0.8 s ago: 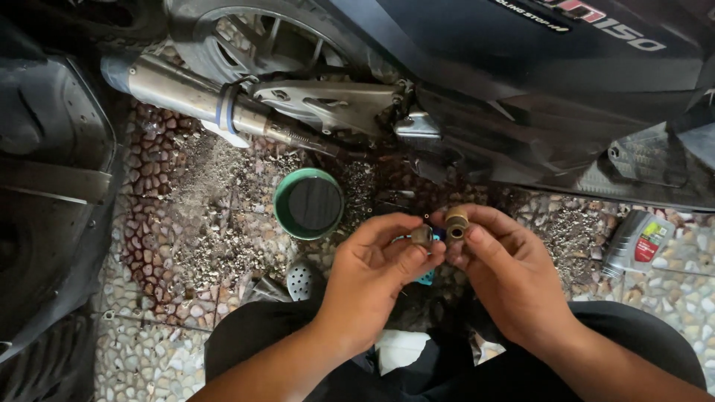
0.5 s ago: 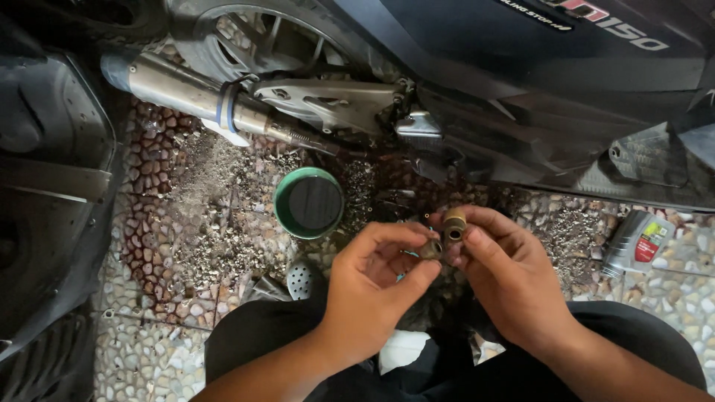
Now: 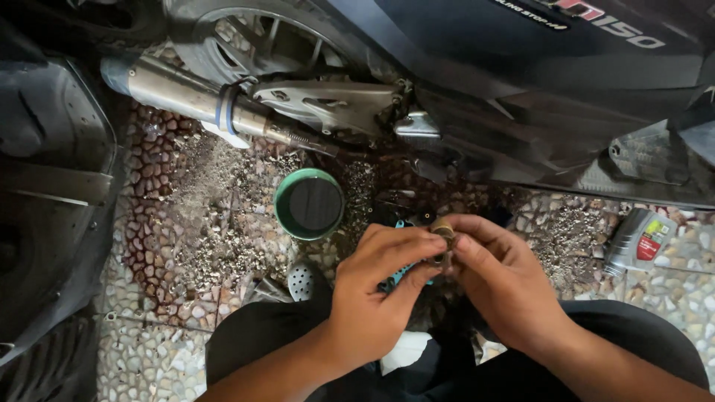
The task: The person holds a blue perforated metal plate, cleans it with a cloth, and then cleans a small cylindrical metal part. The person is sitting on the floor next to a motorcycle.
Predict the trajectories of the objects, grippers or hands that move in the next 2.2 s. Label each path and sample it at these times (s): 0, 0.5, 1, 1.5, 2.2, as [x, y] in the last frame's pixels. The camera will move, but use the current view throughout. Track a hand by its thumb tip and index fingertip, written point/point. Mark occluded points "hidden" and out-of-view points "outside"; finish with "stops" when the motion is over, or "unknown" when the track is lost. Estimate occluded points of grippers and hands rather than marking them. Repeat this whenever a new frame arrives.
brass cylindrical fitting: [444, 232] [437, 236] [455, 242] [454, 247] [447, 247]
right hand: [465, 240]/[443, 227] [459, 241]/[437, 234] [463, 260]/[468, 246] [459, 269]/[470, 250] [433, 274]/[452, 241]

